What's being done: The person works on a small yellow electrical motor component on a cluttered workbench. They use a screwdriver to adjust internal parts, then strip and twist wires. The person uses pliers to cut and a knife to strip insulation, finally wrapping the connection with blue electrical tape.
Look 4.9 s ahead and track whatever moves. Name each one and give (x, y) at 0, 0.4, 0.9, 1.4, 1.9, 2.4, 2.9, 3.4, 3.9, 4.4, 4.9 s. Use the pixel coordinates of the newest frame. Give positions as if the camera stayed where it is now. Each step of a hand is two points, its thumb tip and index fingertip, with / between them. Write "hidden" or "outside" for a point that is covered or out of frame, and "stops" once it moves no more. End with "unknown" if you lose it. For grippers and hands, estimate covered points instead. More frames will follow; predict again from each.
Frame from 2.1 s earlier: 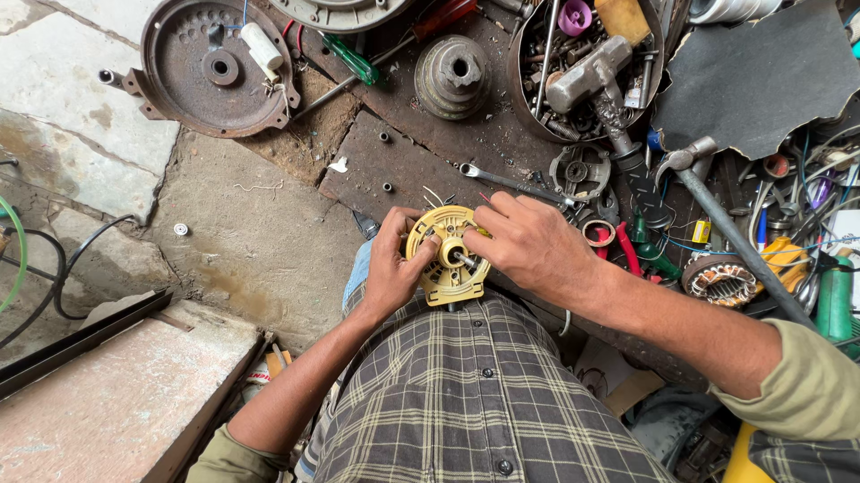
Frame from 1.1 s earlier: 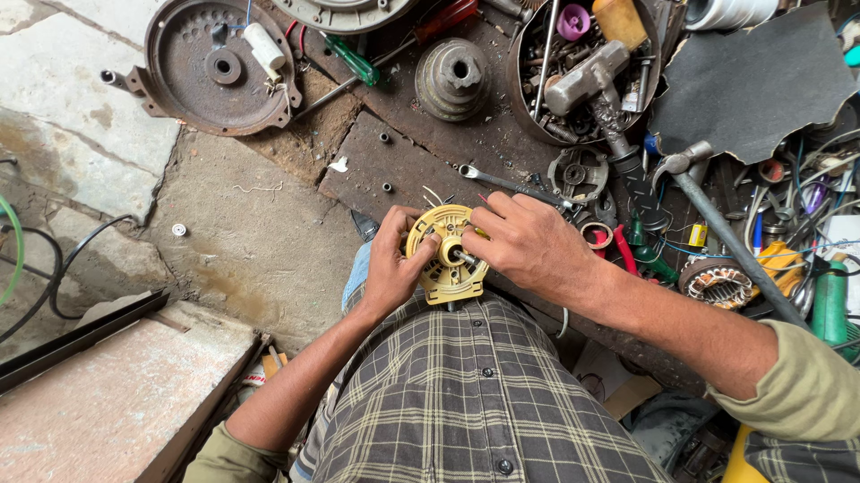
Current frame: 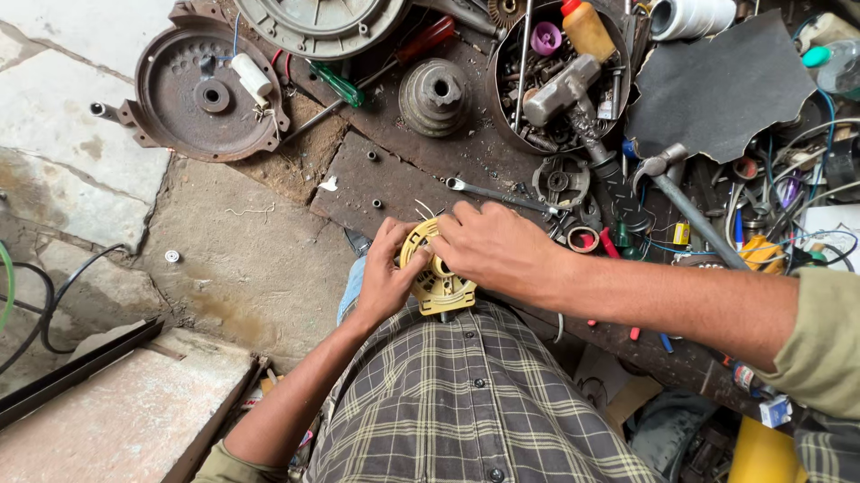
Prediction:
left hand: (427, 250)/(425, 229) (428, 249)/(425, 229) (430, 248)/(427, 231) (432, 249)/(429, 232) (437, 250)/(428, 237) (439, 250)/(428, 239) (441, 251)/(430, 242) (442, 252)/(432, 239) stops
right hand: (463, 255)/(462, 242) (461, 250)/(458, 234) (470, 244)/(473, 235) (474, 246)/(482, 242) (480, 246)/(471, 228) (479, 244)/(472, 230) (491, 252)/(471, 234) (472, 251)/(494, 242) (474, 243)/(491, 251) (492, 259)/(497, 251) (493, 266)/(500, 250)

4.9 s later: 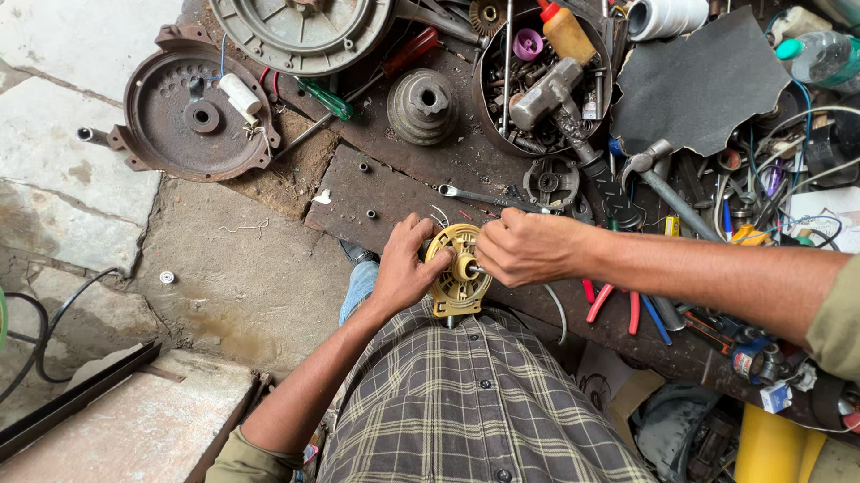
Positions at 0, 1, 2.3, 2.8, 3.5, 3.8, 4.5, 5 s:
left hand: (451, 252)/(437, 240) (448, 250)/(437, 236) (450, 253)/(438, 241) (449, 253)/(434, 242) (450, 256)/(437, 241) (449, 256)/(436, 242) (437, 250)/(423, 244) (429, 253)/(418, 244)
right hand: (498, 259)/(505, 243) (484, 243)/(498, 246) (484, 254)/(492, 246) (480, 250)/(495, 252) (499, 262)/(509, 250) (493, 264)/(494, 250) (483, 259)/(488, 249) (484, 252)/(472, 236)

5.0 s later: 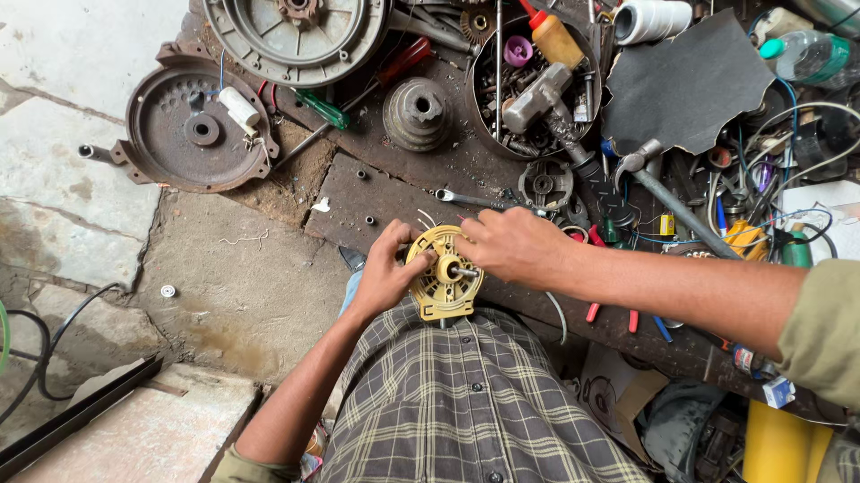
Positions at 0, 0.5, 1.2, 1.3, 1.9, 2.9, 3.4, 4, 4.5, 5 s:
small motor with yellow end plate and grey cord: (445, 270) (441, 269) (449, 269) (451, 269) (460, 270) (454, 270) (448, 265) (462, 268) (383, 234) (366, 239)
left hand: (429, 255)/(419, 247) (426, 253)/(417, 249) (440, 255)/(427, 244) (441, 254)/(427, 244) (437, 255)/(424, 248) (436, 253)/(415, 249) (435, 254)/(417, 245) (440, 267)/(440, 245) (356, 205)/(374, 196) (387, 208)/(388, 198)
right hand: (484, 252)/(471, 237) (473, 251)/(467, 245) (466, 251)/(484, 247) (466, 246)/(481, 245) (489, 304)/(481, 291) (484, 308)/(477, 290) (470, 290)/(477, 286) (505, 235)/(516, 200) (413, 246)/(418, 215) (407, 248)/(409, 251)

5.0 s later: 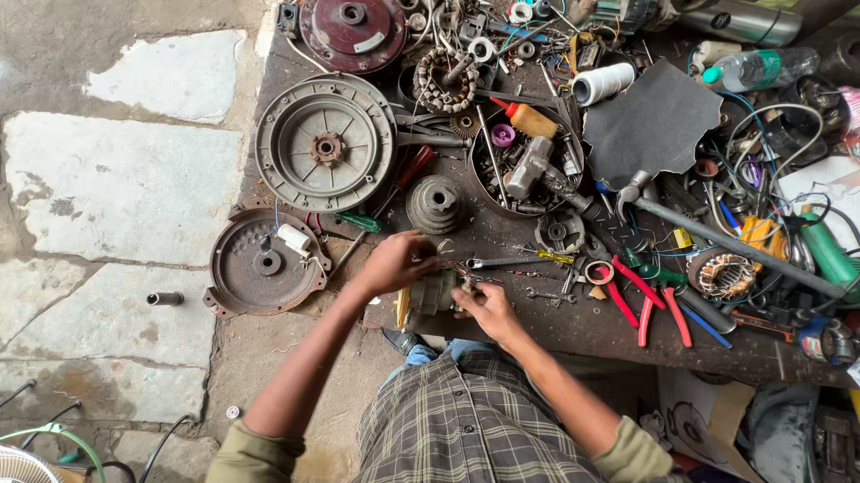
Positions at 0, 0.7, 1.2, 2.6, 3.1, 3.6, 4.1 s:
small motor with yellow end plate and grey cord: (429, 293) (453, 291) (453, 297) (432, 264) stops
white cylindrical capacitor with blue leads: (293, 237) (293, 237) (293, 237) (382, 281) (416, 307) (435, 314) (435, 303)
left hand: (439, 265)/(436, 257) (459, 265)/(453, 253) (461, 268)/(461, 257) (331, 257)/(355, 266) (197, 246)/(219, 251) (226, 244)/(234, 248) (420, 296)/(430, 279)
right hand: (458, 296)/(459, 300) (459, 251)/(454, 243) (486, 255)/(481, 238) (357, 293)/(352, 250) (402, 297)/(397, 296) (424, 316)/(415, 312) (425, 303)/(418, 295)

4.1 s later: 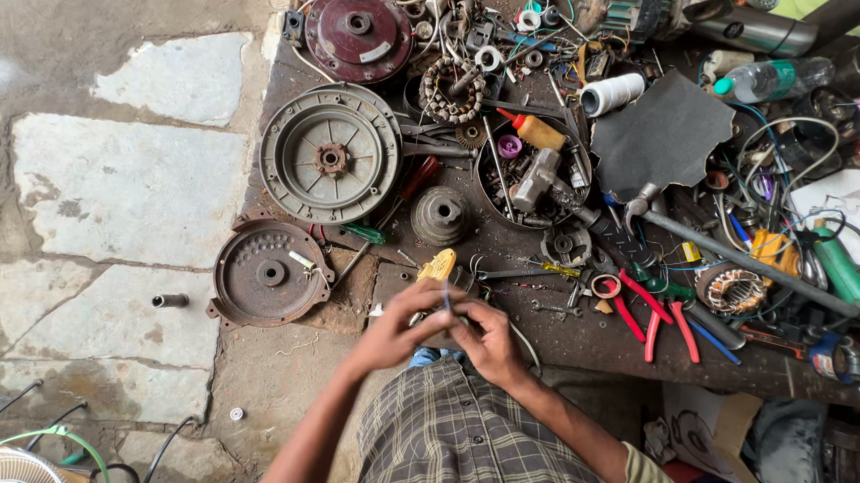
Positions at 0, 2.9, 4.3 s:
white cylindrical capacitor with blue leads: (456, 318) (494, 311) hidden
left hand: (445, 314)/(454, 296) (510, 297)/(503, 298) (388, 364)/(391, 352)
right hand: (448, 320)/(440, 311) (690, 117)/(701, 93) (530, 299)/(525, 291)

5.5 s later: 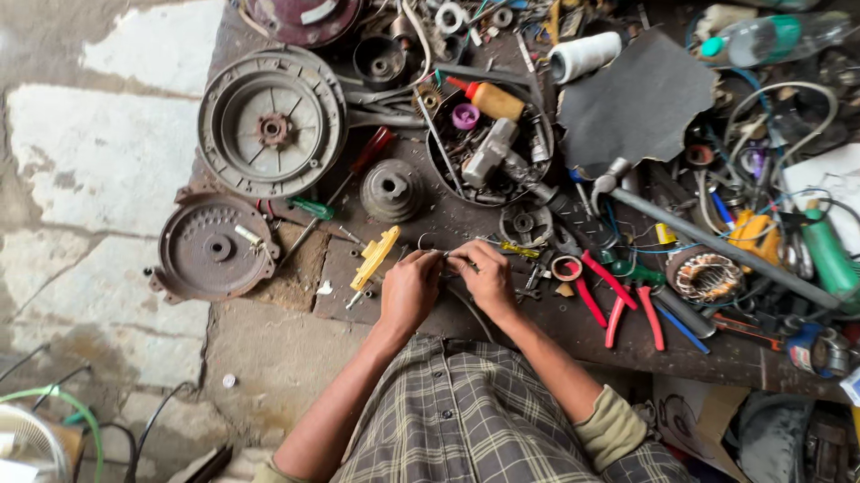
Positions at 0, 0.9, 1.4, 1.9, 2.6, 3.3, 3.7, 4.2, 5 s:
left hand: (438, 265)/(442, 256) (437, 277)/(438, 268) (435, 284)/(437, 271) (435, 286)/(434, 272) stops
right hand: (452, 260)/(454, 253) (446, 270)/(446, 263) (449, 276)/(448, 269) (447, 283)/(443, 266) (446, 292)/(446, 276) (448, 292)/(448, 280) (445, 284)/(443, 286) (446, 283)/(445, 276) (443, 287)/(440, 291)

